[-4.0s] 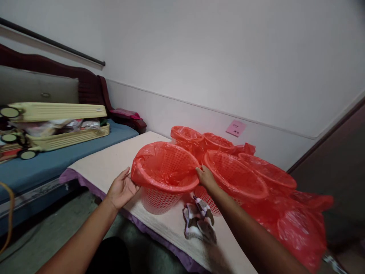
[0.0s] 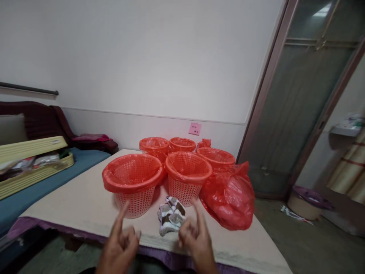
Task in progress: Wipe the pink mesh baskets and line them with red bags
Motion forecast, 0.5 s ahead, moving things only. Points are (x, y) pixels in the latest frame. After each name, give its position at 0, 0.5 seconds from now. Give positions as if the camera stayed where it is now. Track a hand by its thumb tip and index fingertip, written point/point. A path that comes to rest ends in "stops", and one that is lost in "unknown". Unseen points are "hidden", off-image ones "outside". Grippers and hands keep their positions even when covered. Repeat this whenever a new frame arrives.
left hand: (140, 219)/(125, 193) (142, 179)/(122, 148)
right hand: (184, 212)/(198, 188) (185, 169)/(202, 141)

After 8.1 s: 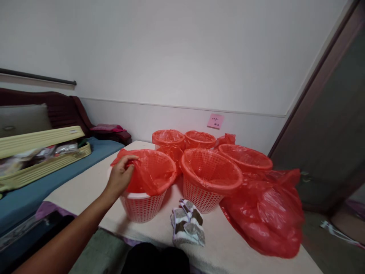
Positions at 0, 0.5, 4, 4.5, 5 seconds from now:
red plastic liner bag: (146, 171) (146, 166) (148, 243) (151, 227) (157, 225)
left hand: (134, 166)/(138, 159) (163, 179)/(160, 184) unknown
right hand: (171, 230)/(170, 222) (159, 257)/(160, 243) (178, 229)/(179, 216) unknown

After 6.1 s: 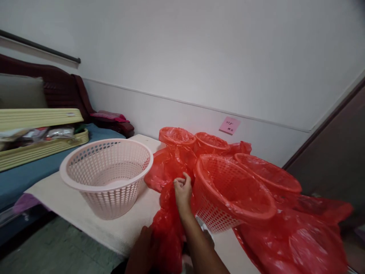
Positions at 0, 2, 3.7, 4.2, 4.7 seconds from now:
red plastic liner bag: (168, 228) (157, 251) (161, 238) (160, 237) (162, 241)
filled, tied red plastic bag: (168, 167) (165, 190) hidden (112, 165) (112, 165)
left hand: (155, 238)/(157, 231) (155, 201)/(156, 200) (151, 261)/(146, 227) (161, 261)/(159, 229) (145, 237)/(148, 231)
right hand: (177, 180)/(182, 173) (155, 224)/(150, 225) unknown

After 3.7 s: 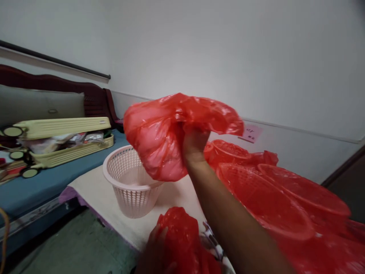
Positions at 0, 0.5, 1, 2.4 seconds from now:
red plastic liner bag: (181, 242) (179, 242) (182, 246) (187, 213)
left hand: (173, 264)/(167, 229) (180, 267)/(177, 234) (166, 239)/(168, 234) (177, 235)/(180, 226)

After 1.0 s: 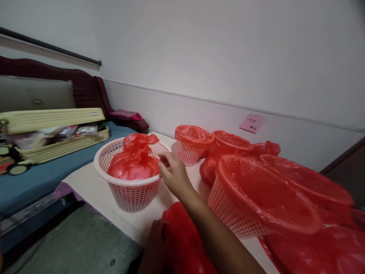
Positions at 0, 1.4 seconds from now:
red plastic liner bag: (182, 240) (187, 206)
left hand: (166, 234)/(169, 228) (177, 229)/(180, 219)
right hand: (160, 167)/(156, 159) (188, 191)/(189, 183)

